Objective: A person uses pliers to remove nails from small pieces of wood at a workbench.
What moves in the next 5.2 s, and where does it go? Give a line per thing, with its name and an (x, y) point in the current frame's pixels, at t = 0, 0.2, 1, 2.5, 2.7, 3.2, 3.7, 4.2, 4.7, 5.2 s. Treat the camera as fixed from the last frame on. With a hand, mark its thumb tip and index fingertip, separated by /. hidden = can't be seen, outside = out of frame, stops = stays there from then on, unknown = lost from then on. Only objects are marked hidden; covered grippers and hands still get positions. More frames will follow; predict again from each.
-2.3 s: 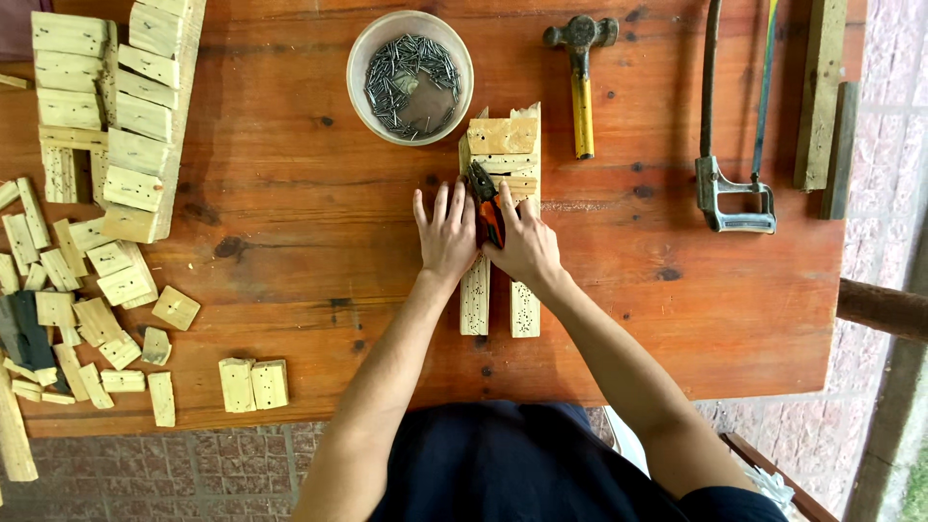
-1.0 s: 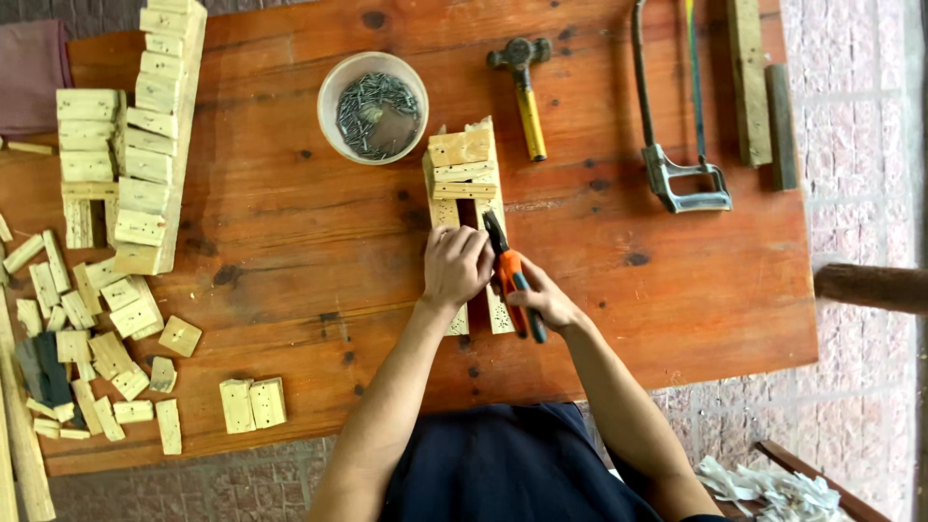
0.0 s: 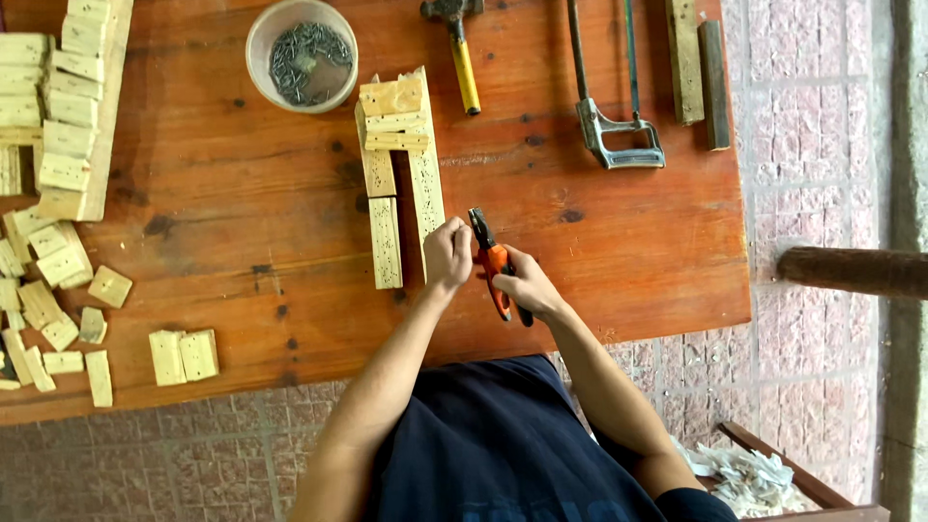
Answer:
orange-handled pliers: (494, 261) (499, 266) (510, 238) stops
narrow tan wood slat: (396, 142) (396, 142) (396, 142) (396, 142) (390, 135) (359, 169) (300, 291) (233, 350) (228, 349) (217, 345)
left hand: (466, 227)/(467, 245) (459, 228)/(463, 248) (449, 237)/(455, 243) (334, 154)/(335, 155) (344, 128)/(344, 127) (323, 181)/(321, 177) (288, 327)/(283, 324) (235, 391)/(232, 383) (212, 394)/(218, 386) (201, 404)/(212, 394)
right hand: (495, 282)/(483, 268) (498, 283)/(483, 262) (498, 251)/(520, 224) (351, 125)/(351, 121) (412, 152)/(412, 140) (384, 171)/(386, 153) (314, 282)/(316, 263) (239, 332)/(235, 321) (235, 328)/(229, 316) (226, 329)/(232, 316)

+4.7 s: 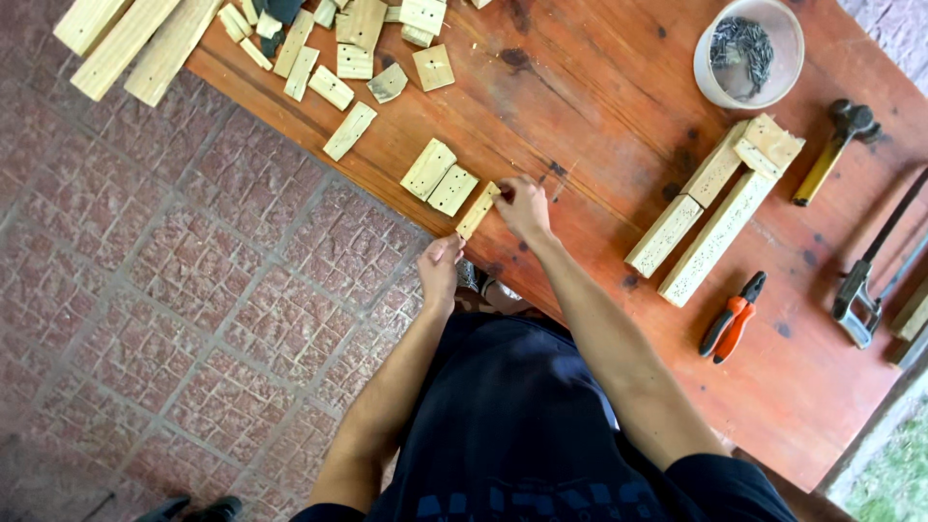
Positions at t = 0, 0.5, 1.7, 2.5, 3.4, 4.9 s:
orange-handled pliers: (737, 313) (737, 313) (740, 309) (759, 279) (769, 223) (751, 222)
left hand: (459, 242)/(461, 238) (445, 242)/(452, 239) (697, 260)/(698, 220) (771, 242)/(777, 201) (742, 206)/(752, 200) (790, 161)/(792, 155)
right hand: (495, 201)/(497, 187) (498, 198)/(505, 191) (721, 320)/(737, 324) (756, 289)/(751, 298) (760, 237)/(772, 243) (756, 238)/(756, 243)

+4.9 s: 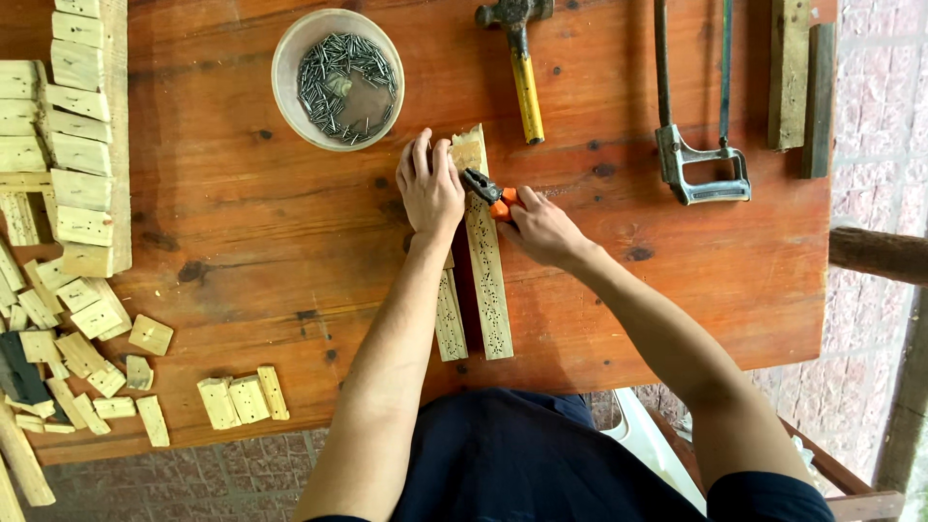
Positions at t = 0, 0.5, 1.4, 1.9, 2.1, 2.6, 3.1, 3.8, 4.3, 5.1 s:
orange-handled pliers: (499, 202) (506, 201) (525, 241) (529, 284) (529, 282) (551, 275) (548, 270) (544, 266) (486, 289) (455, 213)
small metal nail: hidden hidden hidden (501, 241) (488, 246) (452, 274) (437, 271) hidden hidden hidden
left hand: (446, 157)/(446, 145) (450, 158)/(450, 146) (498, 218)/(494, 203) (498, 243)/(499, 242) (482, 249)/(482, 249) (438, 273)/(454, 276) (416, 269)/(434, 278) (401, 242)/(418, 252) (321, 146)/(328, 150) (412, 203)/(393, 183)
right hand: (502, 228)/(517, 220) (506, 221)/(525, 228) (509, 250)/(507, 252) (523, 295)/(519, 310) (523, 298)/(522, 311) (538, 291)/(547, 292) (533, 283)/(550, 282) (536, 281)/(550, 278) (482, 307)/(484, 316) (457, 244)/(473, 236)

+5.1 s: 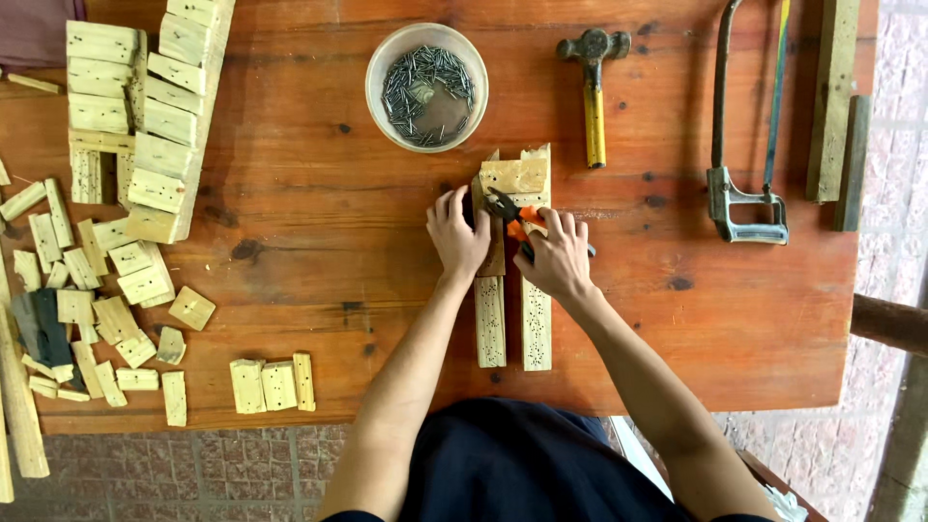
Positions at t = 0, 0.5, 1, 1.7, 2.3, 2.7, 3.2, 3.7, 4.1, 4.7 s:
orange-handled pliers: (522, 222) (516, 222) (515, 217) (512, 219) (543, 257) (552, 281) (576, 292) (589, 308) (576, 302) (592, 281)
left hand: (483, 207)/(469, 186) (482, 212)/(467, 190) (482, 213)/(463, 190) (482, 213)/(462, 192) (503, 227)/(499, 215) (549, 255)/(550, 254) (571, 269)/(572, 267) (544, 270)/(551, 273) (502, 253)/(504, 254) (458, 191)/(459, 192)
right hand: (520, 251)/(536, 245) (522, 250)/(533, 216) (517, 247)/(527, 205) (519, 247)/(528, 207) (546, 282)/(542, 241) (545, 317)/(545, 289) (577, 329)/(570, 310) (603, 323)/(596, 307) (595, 314)/(571, 297) (576, 294)/(609, 274)

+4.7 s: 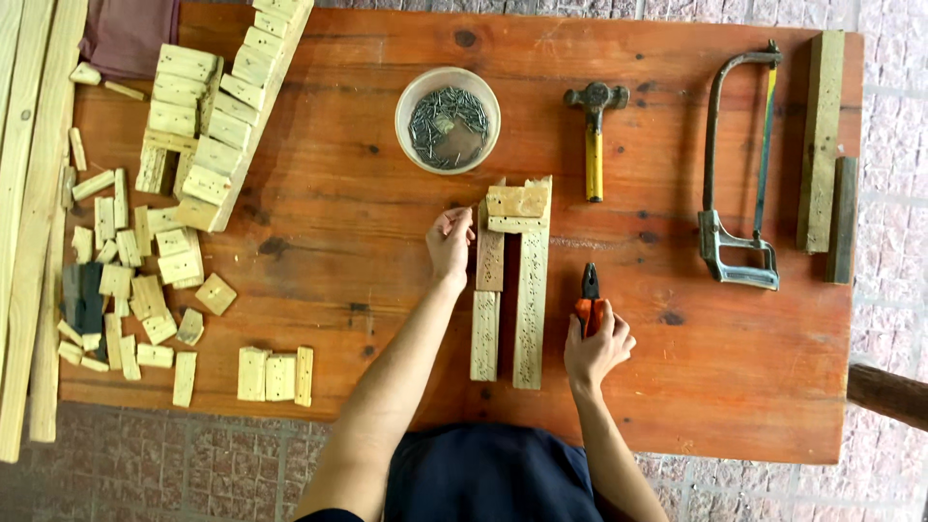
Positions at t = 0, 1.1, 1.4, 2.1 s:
pale wood slat with holes: (515, 225) (515, 228) (443, 273) (304, 392)
left hand: (469, 210)/(470, 211) (496, 241)/(488, 223) (433, 300)/(419, 289) (303, 425)/(299, 419)
right hand: (573, 319)/(605, 301) (543, 241)/(547, 223) (468, 274)/(465, 252) (324, 387)/(303, 366)

